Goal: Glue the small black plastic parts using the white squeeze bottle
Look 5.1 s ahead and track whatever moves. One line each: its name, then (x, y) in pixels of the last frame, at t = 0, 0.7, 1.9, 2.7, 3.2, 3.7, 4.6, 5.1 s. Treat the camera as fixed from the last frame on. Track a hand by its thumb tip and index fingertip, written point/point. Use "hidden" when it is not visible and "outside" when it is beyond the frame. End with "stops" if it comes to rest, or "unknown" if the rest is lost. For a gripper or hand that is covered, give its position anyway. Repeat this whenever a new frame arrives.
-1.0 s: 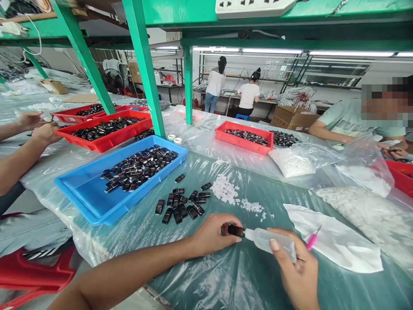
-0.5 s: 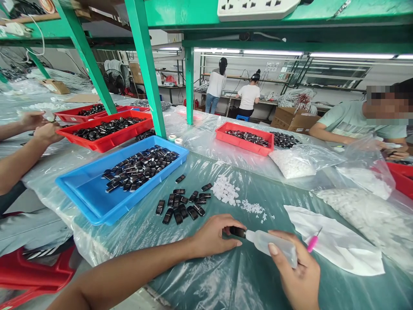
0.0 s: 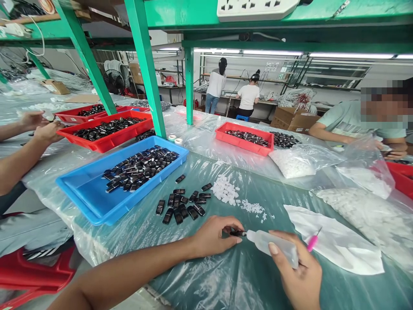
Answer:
white squeeze bottle: (274, 245) (273, 242) (273, 241) (275, 246) (280, 230) (287, 223) stops
left hand: (243, 241)/(247, 233) (244, 240)/(248, 231) (246, 243)/(245, 234) (244, 242)/(246, 232) (243, 240)/(245, 231) (246, 251)/(240, 236) (244, 254)/(238, 238) (245, 245)/(243, 235)
right hand: (271, 242)/(272, 238) (272, 239)/(272, 235) (272, 238)/(270, 234) (273, 241)/(270, 238) (289, 231)/(277, 218) (281, 226)/(290, 219) (236, 199)/(233, 200) (247, 213)/(241, 203)

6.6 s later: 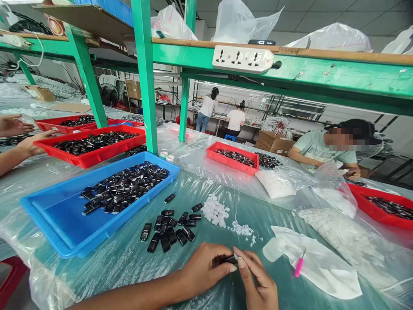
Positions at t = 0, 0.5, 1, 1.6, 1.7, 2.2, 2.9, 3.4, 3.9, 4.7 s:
left hand: (234, 266)/(226, 273) (238, 263)/(230, 274) (237, 263)/(235, 273) (234, 259)/(236, 251) (233, 259)/(236, 253) (234, 264)/(238, 252) (232, 245)/(237, 261) (236, 263)/(241, 261) (236, 259)/(242, 260) (238, 258)/(243, 259)
right hand: (240, 259)/(234, 246) (239, 261)/(235, 244) (237, 263)/(231, 248) (253, 253)/(249, 242) (253, 252)/(248, 241) (258, 251)/(250, 245) (258, 256)/(253, 254) (244, 254)/(240, 244) (239, 257)/(237, 246) (239, 259)/(237, 249)

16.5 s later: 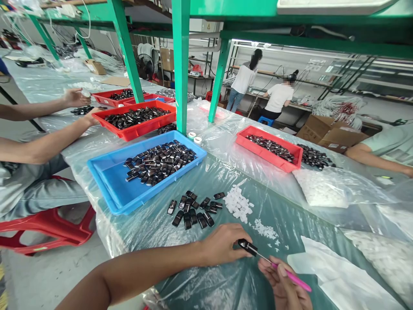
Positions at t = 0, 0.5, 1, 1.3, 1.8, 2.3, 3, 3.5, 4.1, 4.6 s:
pink-handled pick tool: (289, 275) (291, 276) (291, 275) (294, 278) (300, 277) stops
left hand: (254, 259)/(255, 246) (255, 260)/(255, 247) (255, 260)/(255, 247) (257, 260)/(259, 245) (256, 261)/(261, 244) (253, 256)/(262, 237) (255, 254)/(261, 244) stops
right hand: (280, 266)/(271, 258) (280, 265)/(272, 258) (280, 266)/(273, 260) (280, 266)/(275, 261) (288, 267)/(281, 261) stops

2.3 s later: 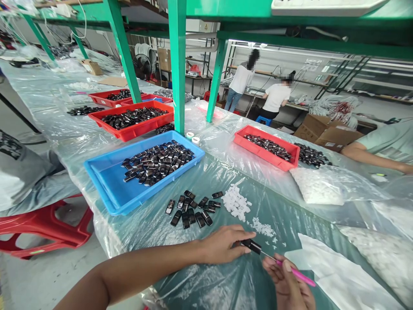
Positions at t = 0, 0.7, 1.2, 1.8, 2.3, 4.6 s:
small black plastic part: (252, 245) (252, 244) (252, 244) (252, 245) (252, 245) (251, 261)
left hand: (251, 253)/(259, 235) (252, 252)/(259, 242) (252, 253)/(259, 242) (252, 253)/(259, 242) (253, 253)/(259, 242) (249, 263)/(260, 265)

